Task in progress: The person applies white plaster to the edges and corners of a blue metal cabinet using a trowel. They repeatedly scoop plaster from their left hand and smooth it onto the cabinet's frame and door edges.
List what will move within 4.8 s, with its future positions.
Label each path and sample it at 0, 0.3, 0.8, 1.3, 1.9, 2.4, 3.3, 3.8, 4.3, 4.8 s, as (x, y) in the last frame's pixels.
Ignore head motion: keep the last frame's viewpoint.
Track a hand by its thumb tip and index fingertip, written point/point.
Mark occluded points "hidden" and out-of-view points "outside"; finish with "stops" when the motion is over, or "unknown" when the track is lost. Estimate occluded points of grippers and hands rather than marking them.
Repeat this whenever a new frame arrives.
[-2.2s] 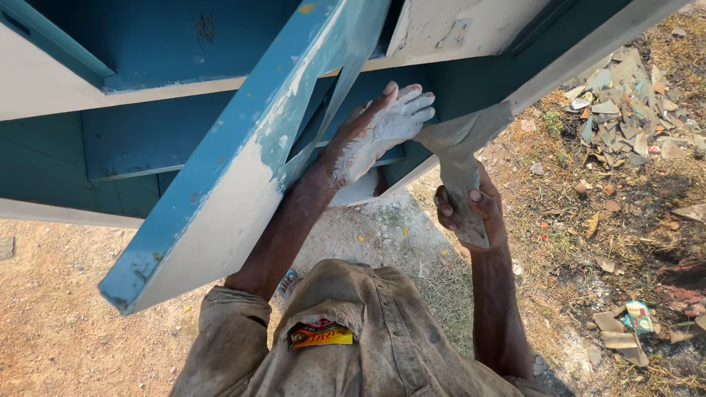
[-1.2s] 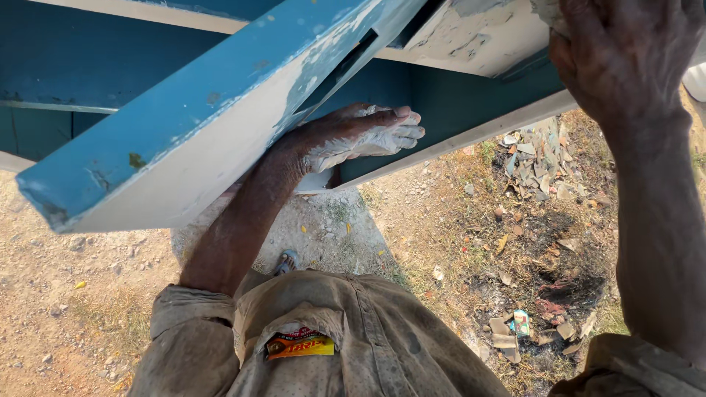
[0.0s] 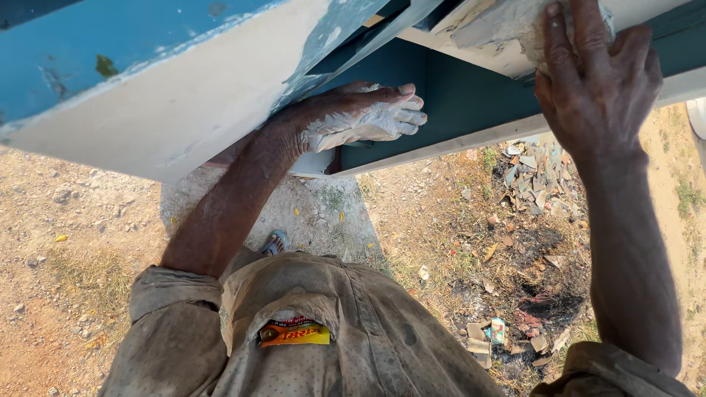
plaster-coated putty scraper: (529, 28) (515, 32) (519, 28) (512, 58) (454, 53) (469, 57) (466, 61) (506, 95) (480, 194) (476, 206)
blue and white metal cabinet door: (188, 77) (177, 83) (176, 95) (167, 93) (177, 101) (173, 96) (188, 92) (208, 83) (257, 93) (318, 125)
left hand: (401, 94)/(417, 105) (402, 97)/(415, 104) (403, 99)/(417, 107) (387, 100)/(408, 110) (377, 100)/(398, 110) (377, 96)/(397, 104) (378, 103)/(399, 107) (388, 97)/(403, 99) (412, 111)/(441, 122) (502, 120)/(499, 124)
right hand: (563, 63)/(562, 25) (555, 52)/(543, 19) (552, 46)/(543, 11) (541, 99)/(540, 63) (489, 62)/(474, 40) (489, 85)/(492, 57) (500, 73)/(489, 48) (497, 135)/(525, 98) (460, 233)/(464, 190) (460, 238)/(472, 200)

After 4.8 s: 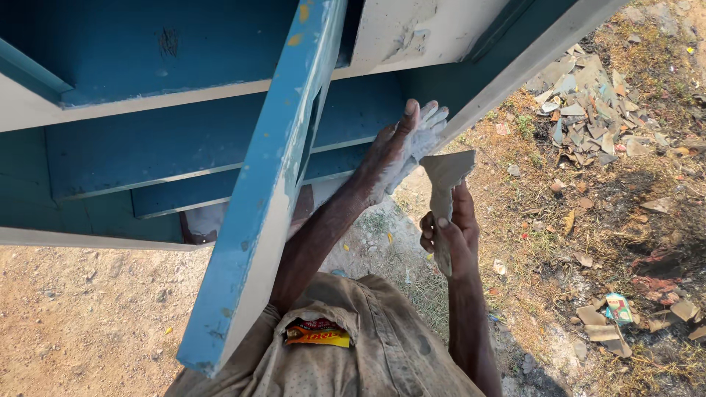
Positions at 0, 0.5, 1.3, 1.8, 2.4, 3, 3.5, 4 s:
plaster-coated putty scraper: (443, 187) (443, 175) (494, 33) (428, 21) (368, 192) (434, 140) (459, 91) (386, 71)
blue and white metal cabinet door: (270, 176) (222, 162) (124, 84) (130, 90) (107, 82) (124, 114) (135, 110) (122, 114)
left hand: (408, 111)/(434, 107) (384, 123)/(404, 109) (262, 107)/(316, 117) (254, 111)/(286, 118) (280, 109)/(338, 115) (292, 139)/(341, 140) (282, 137)/(328, 144) (254, 119)/(311, 118)
right hand: (436, 222)/(441, 183) (459, 205)/(443, 178) (537, 10)/(508, 9) outside (360, 228)/(377, 176) (450, 159)/(437, 145) (491, 75)/(487, 58) (362, 71)/(413, 61)

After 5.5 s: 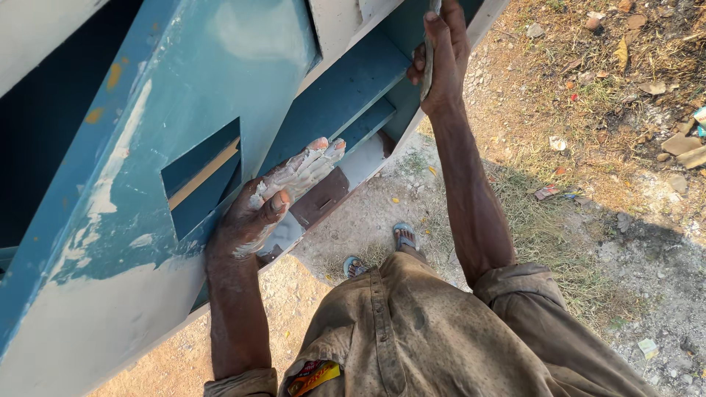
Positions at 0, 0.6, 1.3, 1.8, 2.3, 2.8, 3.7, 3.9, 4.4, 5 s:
plaster-coated putty scraper: (431, 28) (416, 65) (354, 70) (355, 181) (479, 160) (483, 119) outside outside outside outside
blue and white metal cabinet door: (132, 198) (139, 203) (129, 224) (170, 211) (143, 287) (167, 278) (166, 291) (164, 288) (165, 276) (167, 291)
left hand: (280, 206)/(307, 167) (275, 216)/(305, 174) (264, 202)/(285, 165) (289, 125)/(346, 102) (347, 150)/(363, 59) (337, 203)/(354, 132) (283, 230)/(294, 173) (281, 229)/(292, 172) (284, 225)/(288, 170) (282, 225)/(313, 166)
right hand: (434, 18)/outside (413, 93)/(424, 55) (337, 110)/(362, 73) (376, 231)/(373, 174) (479, 214)/(475, 143) (517, 165)/(473, 119) outside outside outside outside

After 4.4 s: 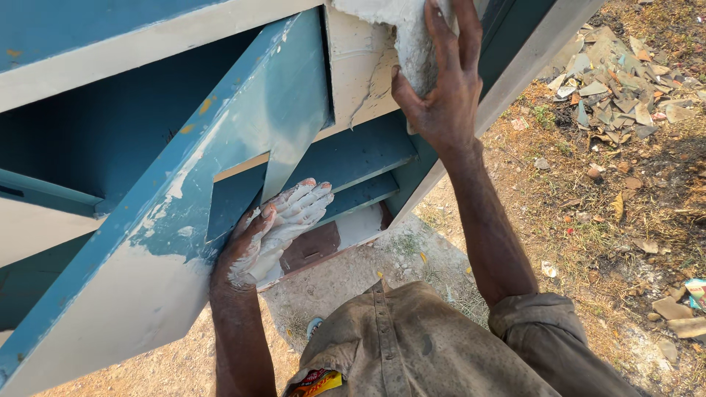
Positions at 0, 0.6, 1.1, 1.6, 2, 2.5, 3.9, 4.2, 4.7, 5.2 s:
plaster-coated putty scraper: (410, 24) (407, 33) (393, 103) (393, 152) (450, 212) (483, 259) (241, 119) (429, 167) (491, 212) (374, 227)
blue and white metal cabinet door: (176, 215) (175, 220) (175, 233) (171, 236) (229, 254) (288, 276) (99, 248) (102, 255) (167, 282) (202, 253)
left hand: (271, 211)/(290, 182) (269, 205)/(307, 183) (276, 217)/(297, 187) (285, 200)/(306, 180) (332, 183)/(376, 167) (418, 226)/(442, 175) (219, 231)/(297, 201) (191, 209)/(276, 154) (250, 165)/(355, 141) (309, 143)/(360, 115)
right hand: (401, 77)/(431, 17) (398, 76)/(427, 13) (387, 138)/(403, 103) (392, 188)/(401, 151) (462, 259)/(435, 212) (478, 284)/(485, 245) (327, 153)/(237, 80) (489, 216)/(397, 167) (524, 244)/(483, 214) (395, 267)/(397, 222)

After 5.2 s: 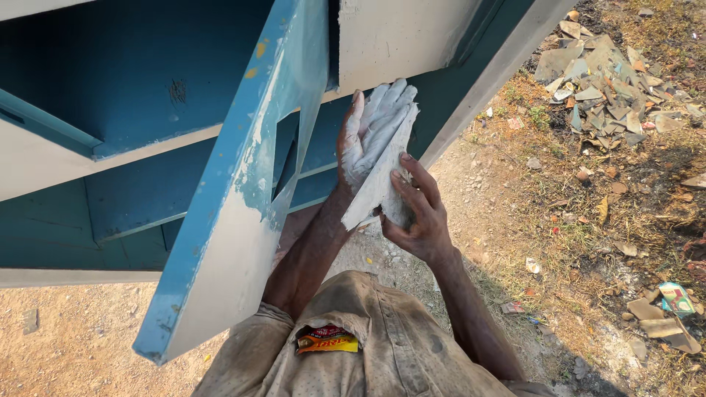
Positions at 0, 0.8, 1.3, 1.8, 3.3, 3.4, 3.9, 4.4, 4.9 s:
plaster-coated putty scraper: (385, 179) (289, 70) outside (555, 6) outside outside (403, 6) (389, 100) (425, 142)
blue and white metal cabinet door: (245, 182) (174, 141) (174, 133) (172, 138) (178, 142) (179, 144) (181, 146) (179, 142) (204, 149)
left hand: (343, 99)/(384, 83) (277, 124)/(334, 127) (283, 127)/(344, 123) (284, 106)/(340, 94) (256, 168)/(286, 135) (255, 170)/(284, 136) (252, 169)/(282, 135) (257, 157)/(289, 127) (300, 116)/(348, 109)
right hand: (399, 215)/(405, 174) (353, 104)/(305, 42) (498, 39)/outside (520, 69)/(542, 14) (418, 20)/outside (414, 21)/outside (401, 52)/outside (388, 132)/(397, 95) (458, 174)/(417, 151)

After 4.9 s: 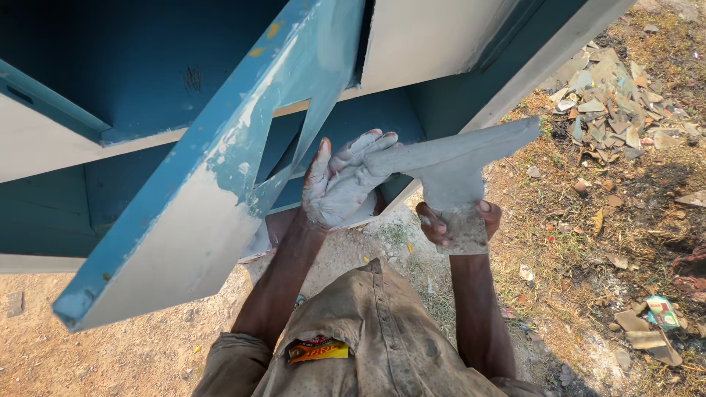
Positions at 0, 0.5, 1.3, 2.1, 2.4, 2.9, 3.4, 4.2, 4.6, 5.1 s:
plaster-coated putty scraper: (452, 174) (393, 199) (403, 162) outside outside (298, 25) (331, 122) (315, 167) outside outside
blue and white metal cabinet door: (226, 165) (247, 180) (96, 164) outside (23, 92) (43, 88) (6, 93) outside outside outside
left hand: (327, 137)/(375, 132) (316, 125)/(367, 90) (156, 103)/(259, 83) outside/(85, 104) (102, 95)/(157, 100) (117, 92)/(177, 97) (114, 77)/(191, 71) (67, 71)/(183, 52) (81, 83)/(187, 95) (83, 90)/(175, 97)
right hand: (484, 210)/(443, 181) (392, 228)/(397, 183) (409, 196)/(397, 163) outside outside (301, 66)/(302, 17) (342, 156)/(324, 120) (302, 193)/(318, 149) (298, 36)/outside outside

